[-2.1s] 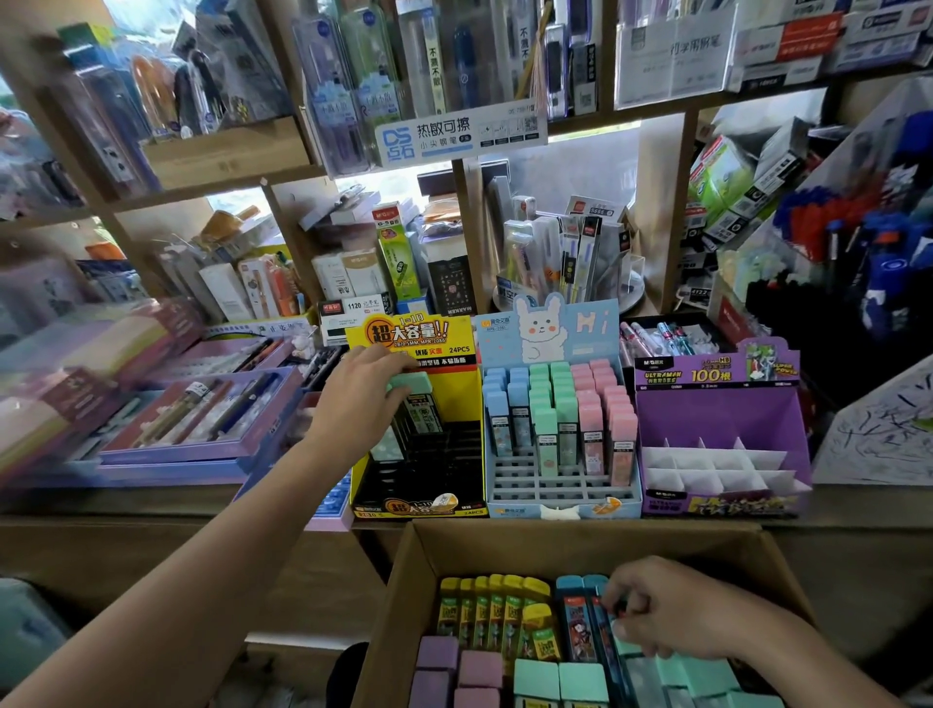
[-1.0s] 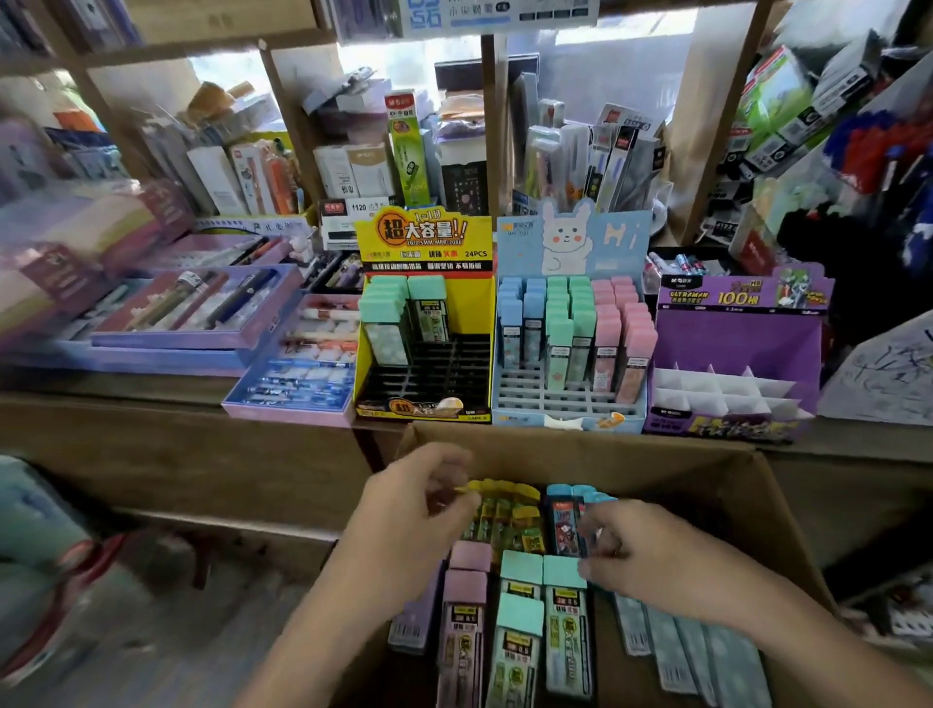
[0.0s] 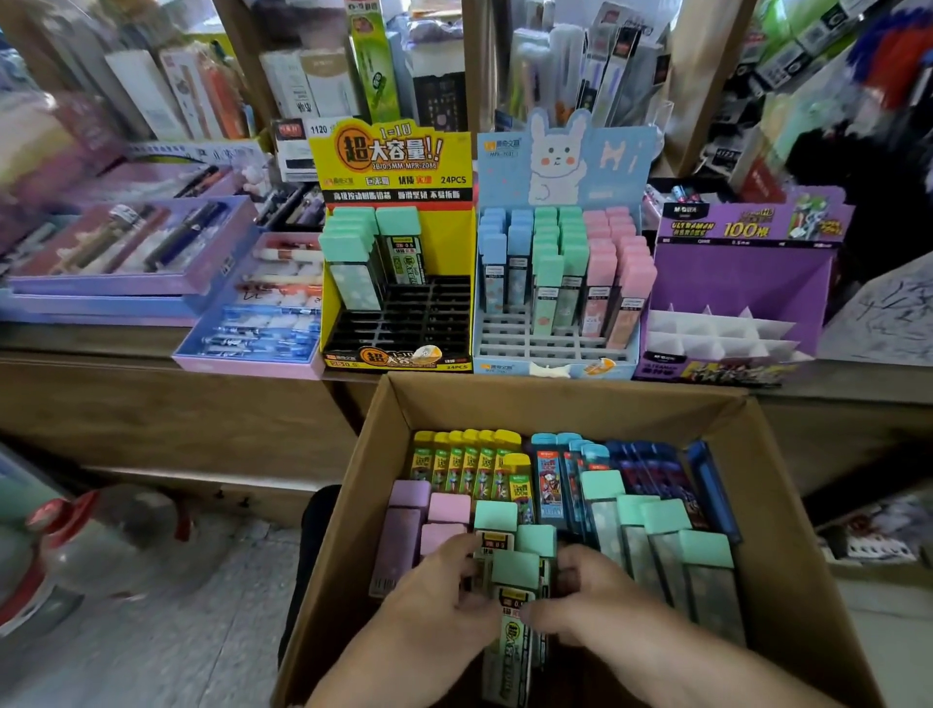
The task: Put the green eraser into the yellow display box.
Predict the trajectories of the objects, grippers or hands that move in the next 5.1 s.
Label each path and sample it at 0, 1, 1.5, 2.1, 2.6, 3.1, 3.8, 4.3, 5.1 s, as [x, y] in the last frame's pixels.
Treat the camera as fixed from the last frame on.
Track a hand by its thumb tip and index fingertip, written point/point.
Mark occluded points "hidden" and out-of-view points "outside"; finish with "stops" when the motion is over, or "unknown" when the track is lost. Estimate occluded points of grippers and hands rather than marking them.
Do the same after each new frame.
green eraser with printed label: [539, 581] [547, 603] [551, 586] [492, 488] [405, 372] [370, 267] [362, 240] [366, 245] [326, 238]
green eraser with printed label: [510, 625] [505, 644] [508, 617] [428, 533] [335, 458] [308, 453] [291, 453] [321, 454] [323, 438]
green eraser with printed label: [493, 543] [507, 559] [496, 546] [429, 492] [357, 436] [342, 436] stops
left hand: [504, 604]/[513, 549] [500, 610]/[514, 545] [509, 594]/[520, 550] [461, 512]/[468, 485] [376, 443]/[382, 428] [350, 432]/[353, 414] [309, 421]/[346, 421] [335, 433]/[354, 425] [337, 422]/[354, 411]
right hand: [516, 629]/[525, 579] [527, 653]/[514, 576] [531, 611]/[509, 551] [517, 444]/[494, 441] [470, 348]/[464, 340] [421, 235]/[406, 218] [402, 211]/[397, 203] [407, 213]/[395, 219] [355, 323]/[347, 324]

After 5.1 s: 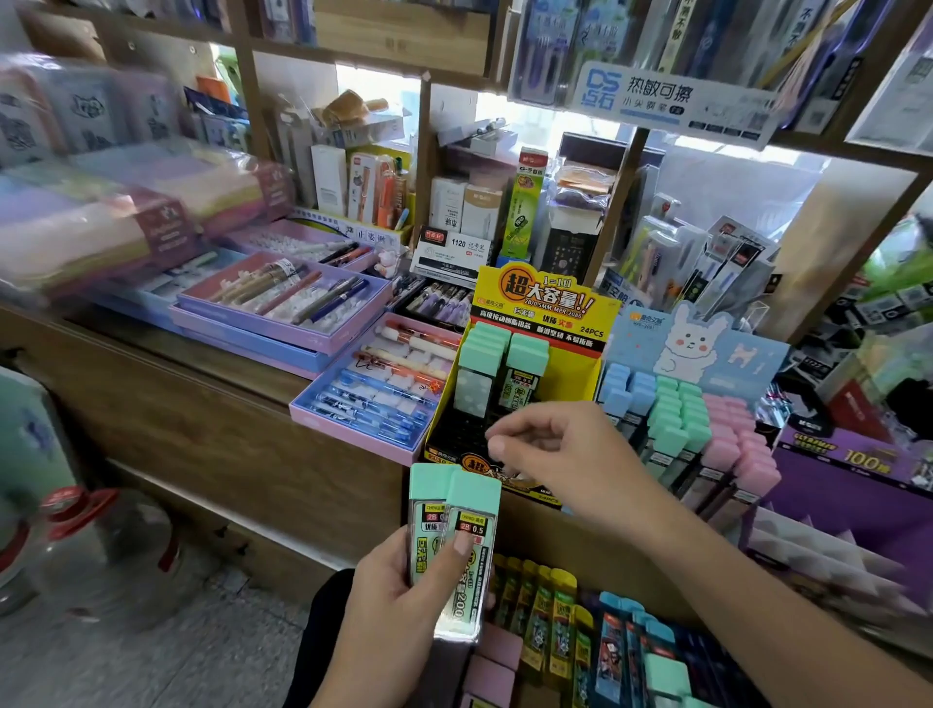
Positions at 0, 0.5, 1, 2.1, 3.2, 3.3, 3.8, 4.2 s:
green eraser with printed label: [465, 555] [483, 532] [539, 385] [518, 378] [518, 385] [517, 384] [523, 389] [523, 389]
green eraser with printed label: [429, 531] [433, 541] [432, 542] [431, 542] [432, 542] [431, 543] [444, 542] [478, 514]
left hand: [468, 537]/[473, 526] [443, 524]/[470, 516] [439, 524]/[464, 527] [434, 525]/[460, 531] [435, 523]/[462, 532] [437, 525]/[462, 532] [447, 528]/[462, 527] [484, 510]/[504, 501]
right hand: [494, 440]/[487, 439] [501, 479]/[500, 464] [559, 364]/[559, 356] [537, 350]/[534, 340] [535, 355]/[529, 351] [537, 355]/[529, 348] [578, 469]/[564, 448] [635, 662]/[620, 638]

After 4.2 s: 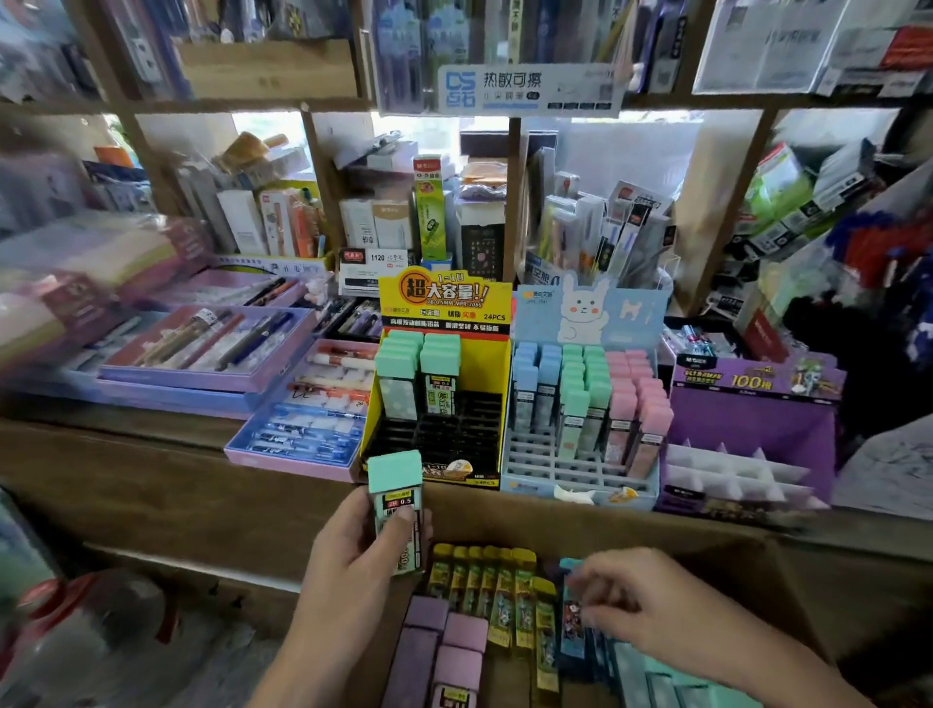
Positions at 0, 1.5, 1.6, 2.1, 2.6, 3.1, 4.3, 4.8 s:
green eraser with printed label: [398, 511] [441, 384] [440, 385] [437, 382] [433, 384] [435, 384] [437, 390] [436, 393]
left hand: [405, 506]/[419, 493] [437, 367]/[419, 359] [440, 358]/[419, 360] [435, 358]/[434, 345] [425, 351]/[428, 343] [427, 352]/[430, 343] [427, 367]/[425, 362] [484, 478]/[493, 462]
right hand: [577, 615]/[560, 596] [607, 631]/[600, 611] [607, 633]/[597, 610] [608, 630]/[600, 613] [607, 632]/[599, 610] [610, 635]/[599, 613] [608, 629]/[600, 610] [598, 637]/[586, 608]

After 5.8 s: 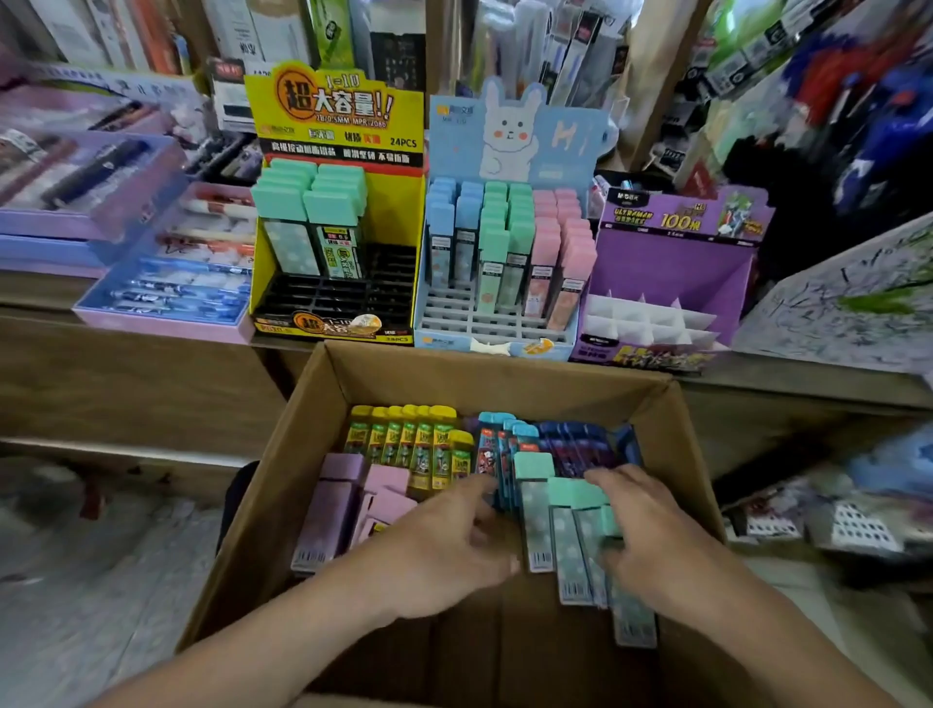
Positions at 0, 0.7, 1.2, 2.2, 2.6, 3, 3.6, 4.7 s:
green eraser with dotted case: [630, 587] [584, 588] [534, 596] [384, 484] [334, 420] [295, 258] [265, 220] [250, 232]
green eraser with dotted case: [595, 543] [568, 537] [531, 549] [320, 444] [169, 422] [99, 400] [98, 408] [121, 402]
green eraser with dotted case: [567, 540] [548, 545] [514, 549] [298, 434] [133, 412] [53, 387] [54, 396] [74, 388]
green eraser with dotted case: [536, 512] [531, 502] [515, 515] [317, 421] [168, 391] [74, 375] [77, 384] [89, 379]
left hand: [525, 555]/[517, 477] [530, 558]/[523, 518] [531, 566]/[539, 539] [410, 461]/[427, 443] [301, 426]/[322, 403] [227, 389]/[231, 371] [236, 400]/[238, 385] [239, 399]/[240, 383]
right hand: [601, 544]/[580, 457] [570, 567]/[556, 468] [527, 588]/[525, 485] [418, 457]/[432, 439] [408, 380]/[401, 387] [374, 227]/[358, 218] [303, 192]/[291, 174] [274, 194]/[264, 194]

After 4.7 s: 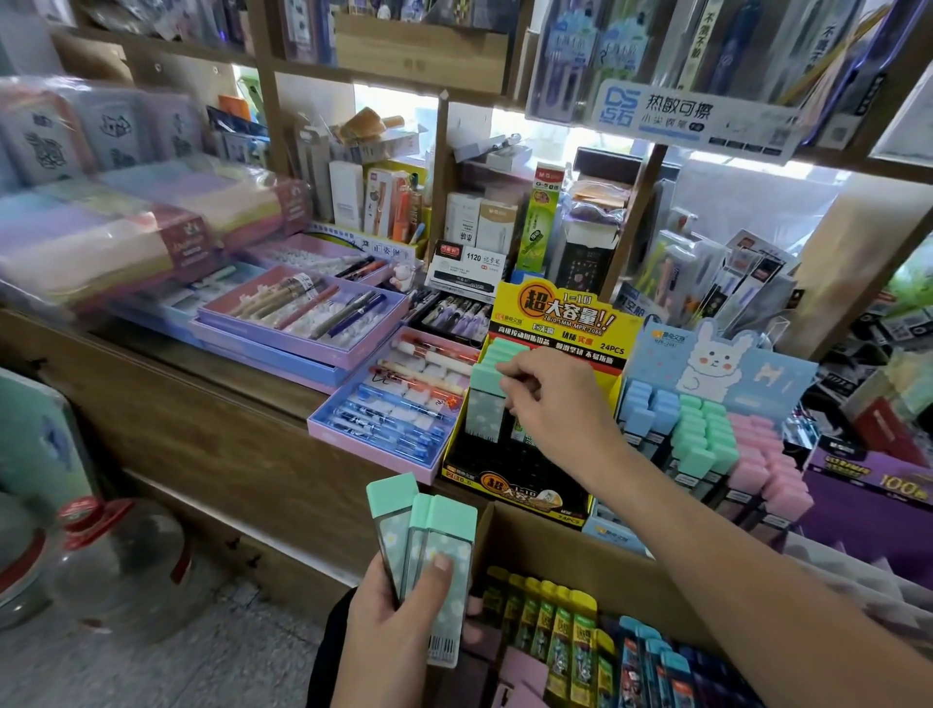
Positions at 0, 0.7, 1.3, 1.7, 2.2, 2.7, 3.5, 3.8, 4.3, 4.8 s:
green eraser with dotted case: [445, 581] [445, 581] [464, 567] [513, 463] [520, 418] [483, 409] [482, 413] stops
green eraser with dotted case: [418, 561] [418, 559] [427, 553] [429, 573] [430, 574] [430, 575] [431, 576] [433, 575] [448, 561] [478, 534]
green eraser with dotted case: [395, 536] [395, 536] [400, 531] [396, 531] [396, 533] [396, 533] [397, 531] [400, 532] [408, 535] [413, 547]
left hand: [444, 556]/[446, 538] [440, 570]/[448, 543] [466, 561]/[451, 526] [436, 557]/[446, 544] [435, 554]/[443, 540] [434, 556]/[445, 547] [432, 565]/[448, 545] [436, 565]/[453, 550] [456, 565]/[457, 537] [441, 549]/[454, 538]
right hand: [509, 376]/[497, 372] [508, 394]/[497, 365] [481, 517]/[485, 500] [546, 427]/[548, 412] [535, 395]/[537, 388] [498, 386]/[495, 376] [501, 389]/[494, 381] [511, 388]/[501, 373] [484, 463]/[477, 469] [503, 479]/[511, 465]

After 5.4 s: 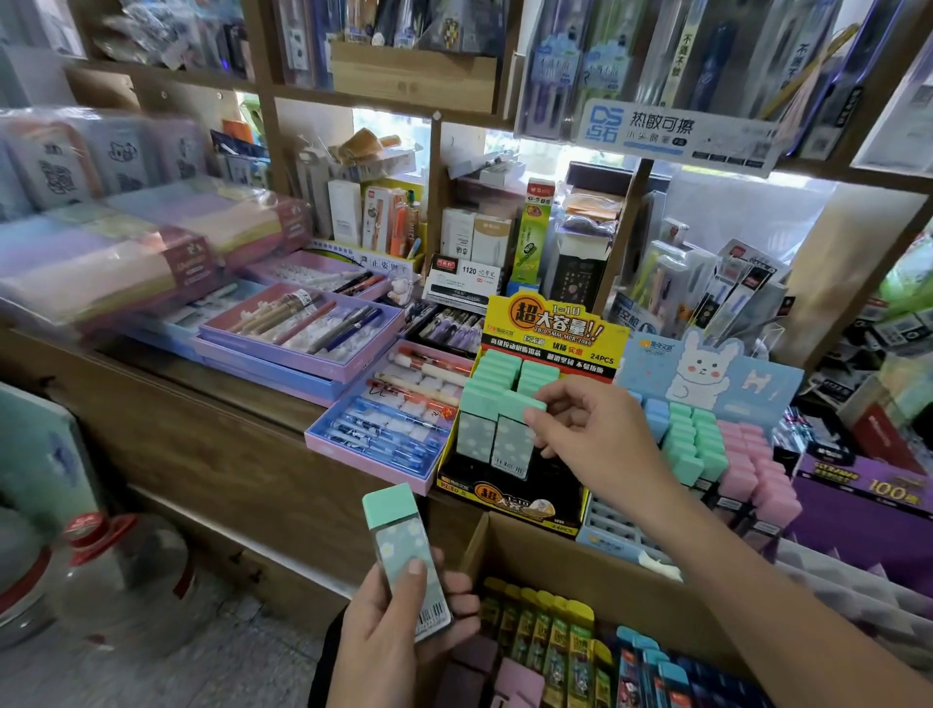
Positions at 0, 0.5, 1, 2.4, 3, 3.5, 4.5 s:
green eraser with dotted case: [516, 435] [475, 423] [473, 426] [473, 433] [473, 433] [473, 433] hidden
green eraser with dotted case: [407, 562] [407, 562] [408, 562] [439, 546] [460, 459] [463, 430] [476, 438]
left hand: [419, 558]/[441, 558] [420, 557]/[442, 558] [422, 560]/[444, 560] [447, 549]/[472, 548] [476, 468]/[482, 437] [470, 437]/[469, 422] [456, 442]/[477, 435]
right hand: [530, 413]/[534, 408] [487, 402]/[488, 399] [485, 402]/[477, 388] [566, 513]/[551, 499] outside/[665, 695] outside/[680, 703] outside/[680, 705]

